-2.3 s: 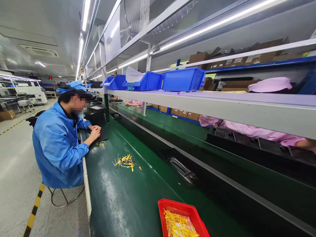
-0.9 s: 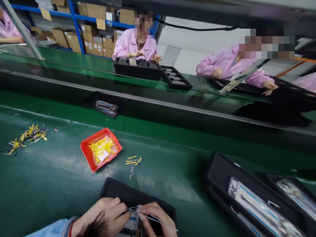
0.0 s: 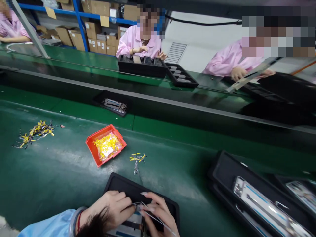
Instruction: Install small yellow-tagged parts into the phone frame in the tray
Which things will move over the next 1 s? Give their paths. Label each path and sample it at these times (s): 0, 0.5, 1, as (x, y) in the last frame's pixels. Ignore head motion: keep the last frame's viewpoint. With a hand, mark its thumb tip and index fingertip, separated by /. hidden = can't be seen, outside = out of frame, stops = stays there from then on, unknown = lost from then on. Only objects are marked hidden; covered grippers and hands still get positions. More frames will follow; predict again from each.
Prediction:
right hand: (146, 211)/(143, 211) (148, 215)/(142, 219) (150, 214)/(156, 227)

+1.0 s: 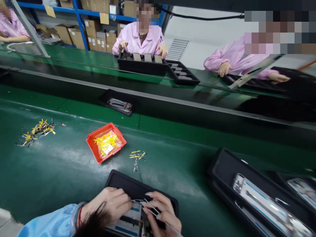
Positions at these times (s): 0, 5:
black tray with phone frame: (118, 103) (136, 101)
silver tweezers: (157, 214) (153, 112)
right hand: (150, 209)/(155, 222) (147, 102)/(147, 104)

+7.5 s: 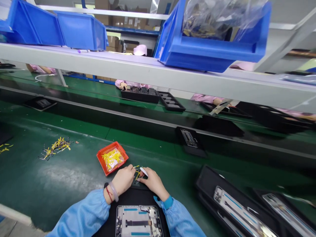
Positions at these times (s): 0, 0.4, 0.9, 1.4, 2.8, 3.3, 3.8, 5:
silver tweezers: (143, 172) (146, 172) (148, 169) (126, 163) (125, 156) (125, 158) (126, 158) (138, 163)
small yellow-tagged part: hidden (137, 171) (138, 172) (119, 158) (119, 155) (119, 158) (120, 157) (120, 161)
left hand: (131, 176)/(133, 175) (129, 170)/(133, 170) (133, 171)/(135, 173) (119, 158)/(120, 160) (115, 158)/(117, 157) (116, 159)/(118, 159) (117, 160)/(119, 161) (118, 163)/(123, 160)
right hand: (140, 180)/(139, 178) (142, 179)/(142, 177) (142, 171)/(142, 170) (125, 163)/(121, 160) (120, 157)/(119, 157) (120, 159)/(119, 160) (120, 159)/(120, 160) (126, 163)/(129, 166)

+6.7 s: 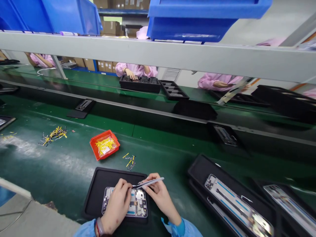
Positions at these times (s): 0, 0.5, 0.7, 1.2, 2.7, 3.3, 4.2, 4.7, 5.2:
silver tweezers: (150, 182) (150, 184) (150, 184) (149, 185) (164, 184) (152, 182) (148, 183) stops
left hand: (128, 188)/(134, 190) (128, 189)/(133, 190) (128, 189)/(133, 190) (127, 191)/(134, 191) (133, 203)/(135, 191) (134, 205)/(134, 192) (124, 188)/(127, 190) stops
right hand: (144, 186)/(147, 181) (144, 185)/(148, 185) (144, 185)/(148, 185) (143, 186)/(145, 188) (152, 184)/(149, 185) (143, 183)/(143, 181) (138, 187)/(142, 182) stops

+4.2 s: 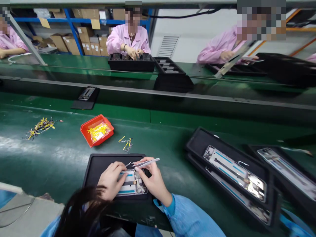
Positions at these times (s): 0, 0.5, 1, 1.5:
right hand: (137, 167)/(140, 162) (136, 167)/(140, 163) (135, 166)/(139, 163) (134, 167)/(134, 166)

